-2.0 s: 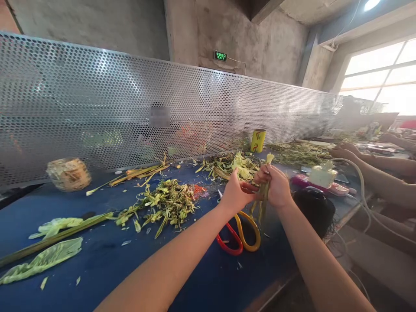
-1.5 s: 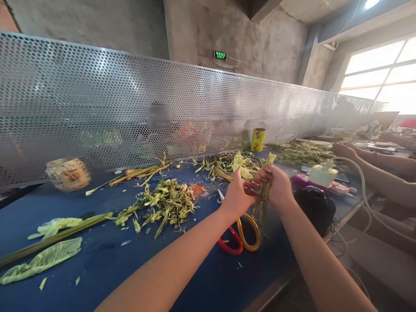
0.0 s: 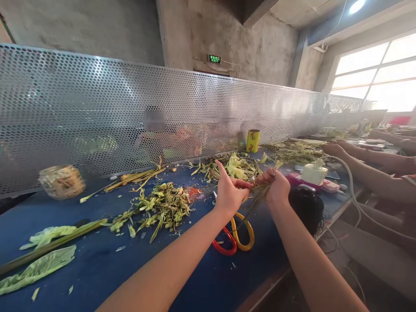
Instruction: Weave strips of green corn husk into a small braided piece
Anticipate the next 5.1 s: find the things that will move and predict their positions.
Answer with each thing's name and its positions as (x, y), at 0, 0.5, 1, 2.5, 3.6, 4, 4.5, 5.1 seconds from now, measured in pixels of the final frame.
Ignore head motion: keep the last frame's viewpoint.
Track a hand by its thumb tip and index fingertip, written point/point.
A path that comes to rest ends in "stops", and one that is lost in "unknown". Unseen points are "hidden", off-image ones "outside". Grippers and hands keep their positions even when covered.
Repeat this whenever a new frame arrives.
bunch of green corn husk strips: (263, 191) (256, 191) (256, 191) (150, 220) (118, 250) (130, 235) (129, 212) (126, 254)
left hand: (250, 189)/(216, 162) (231, 172)/(206, 152) (236, 164)/(228, 150) (122, 270)/(134, 223) (93, 282)/(130, 267) (102, 278)/(134, 234) (72, 248)/(98, 212) (36, 275)/(83, 223)
right hand: (271, 167)/(275, 177) (264, 166)/(265, 179) (260, 168)/(259, 182) (172, 168)/(167, 179) (127, 170)/(135, 190) (153, 166)/(153, 184) (169, 170)/(164, 188) (159, 169)/(114, 198)

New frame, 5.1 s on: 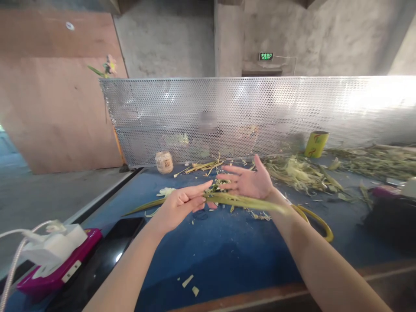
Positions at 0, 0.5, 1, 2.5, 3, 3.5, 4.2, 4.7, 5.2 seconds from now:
bunch of green corn husk strips: (240, 202) (245, 243) (239, 231) (243, 206) stops
left hand: (206, 197)/(209, 180) (209, 215)/(206, 184) (207, 218)/(208, 192) (168, 194)/(165, 173) (169, 202)/(172, 178) unknown
right hand: (252, 154)/(224, 169) (207, 211)/(211, 230) (205, 222)/(211, 232) (229, 173)/(231, 180) stops

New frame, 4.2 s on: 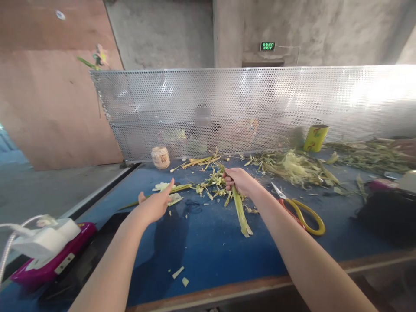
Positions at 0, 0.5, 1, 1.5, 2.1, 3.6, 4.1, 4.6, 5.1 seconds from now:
bunch of green corn husk strips: (238, 201) (238, 201) (237, 199) (237, 200) (234, 203) (228, 209) (227, 218) stops
left hand: (166, 200)/(174, 180) (171, 204)/(176, 181) (176, 179)/(177, 171) (183, 185)/(174, 173) (202, 202)/(207, 179) (201, 181)/(180, 160) (199, 179)/(178, 155) (185, 170)/(161, 155) (186, 177)/(182, 168)
right hand: (223, 168)/(225, 175) (222, 168)/(225, 176) (222, 168)/(225, 176) (222, 168)/(225, 176) (219, 170)/(221, 177) (201, 188)/(207, 188) (195, 192)/(198, 204) (199, 192)/(196, 205) (199, 191)/(193, 207)

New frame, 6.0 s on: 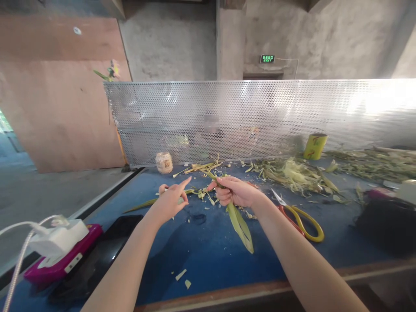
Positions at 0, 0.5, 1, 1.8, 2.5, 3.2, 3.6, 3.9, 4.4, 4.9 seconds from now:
bunch of green corn husk strips: (231, 210) (232, 209) (232, 210) (233, 209) (233, 209) (229, 216) stops
left hand: (186, 200)/(190, 178) (185, 207)/(199, 185) (187, 207)/(204, 187) (191, 214)/(207, 189) (192, 204)/(205, 184) (197, 193)/(187, 166) (196, 196)/(188, 167) (196, 195)/(187, 167) (183, 192)/(179, 166) (182, 187)/(173, 164)
right hand: (217, 178)/(210, 189) (216, 179)/(210, 190) (216, 179)/(211, 190) (215, 179)/(210, 189) (215, 180)/(211, 190) (203, 200)/(209, 200) (201, 199)/(206, 201) (199, 201)/(203, 201) (201, 199)/(207, 201) (200, 193)/(203, 198)

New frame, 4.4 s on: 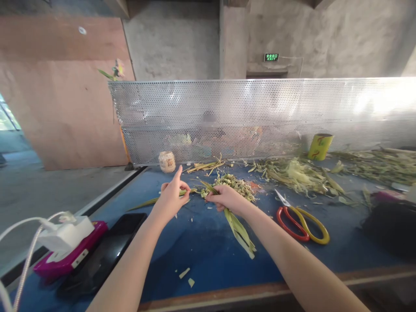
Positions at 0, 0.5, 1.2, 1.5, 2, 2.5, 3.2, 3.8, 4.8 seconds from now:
left hand: (186, 192)/(183, 165) (186, 187)/(177, 163) (200, 194)/(189, 166) (200, 196)/(191, 167) (200, 197)/(189, 167) (197, 194)/(177, 170) (193, 189)/(169, 172) (196, 191)/(176, 167) (198, 195)/(183, 174)
right hand: (204, 199)/(210, 201) (203, 192)/(206, 197) (203, 198)/(207, 199) (202, 200)/(206, 201) (206, 200)/(207, 201) (207, 202)/(206, 205) (204, 195)/(204, 202) (207, 186)/(206, 190) (205, 195)/(209, 198)

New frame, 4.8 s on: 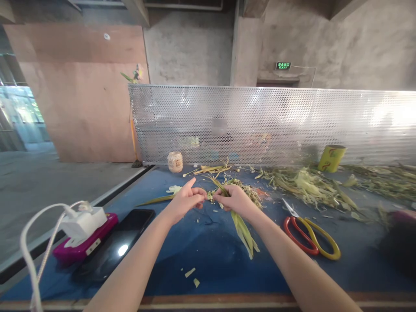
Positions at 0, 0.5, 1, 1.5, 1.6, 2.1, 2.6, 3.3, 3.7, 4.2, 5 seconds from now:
bunch of green corn husk strips: (235, 216) (234, 214) (235, 214) (237, 212) (238, 211) (225, 215) (216, 205) (225, 198) (220, 207) stops
left hand: (207, 196)/(193, 175) (214, 200)/(197, 177) (210, 198)/(194, 176) (202, 190)/(191, 172) (205, 189)/(194, 171) (210, 200)/(212, 173) (203, 194)/(203, 181) (209, 190)/(202, 170) (208, 201)/(197, 162) (210, 197)/(194, 162) (210, 197)/(192, 161)
right hand: (213, 197)/(217, 200) (212, 196)/(217, 200) (214, 196)/(219, 200) (218, 187)/(222, 193) (219, 187)/(223, 192) (208, 214)/(208, 215) (206, 208)/(207, 213) (214, 193)/(217, 198) (206, 211)/(207, 214) (205, 209)/(204, 214) (210, 196)/(207, 206)

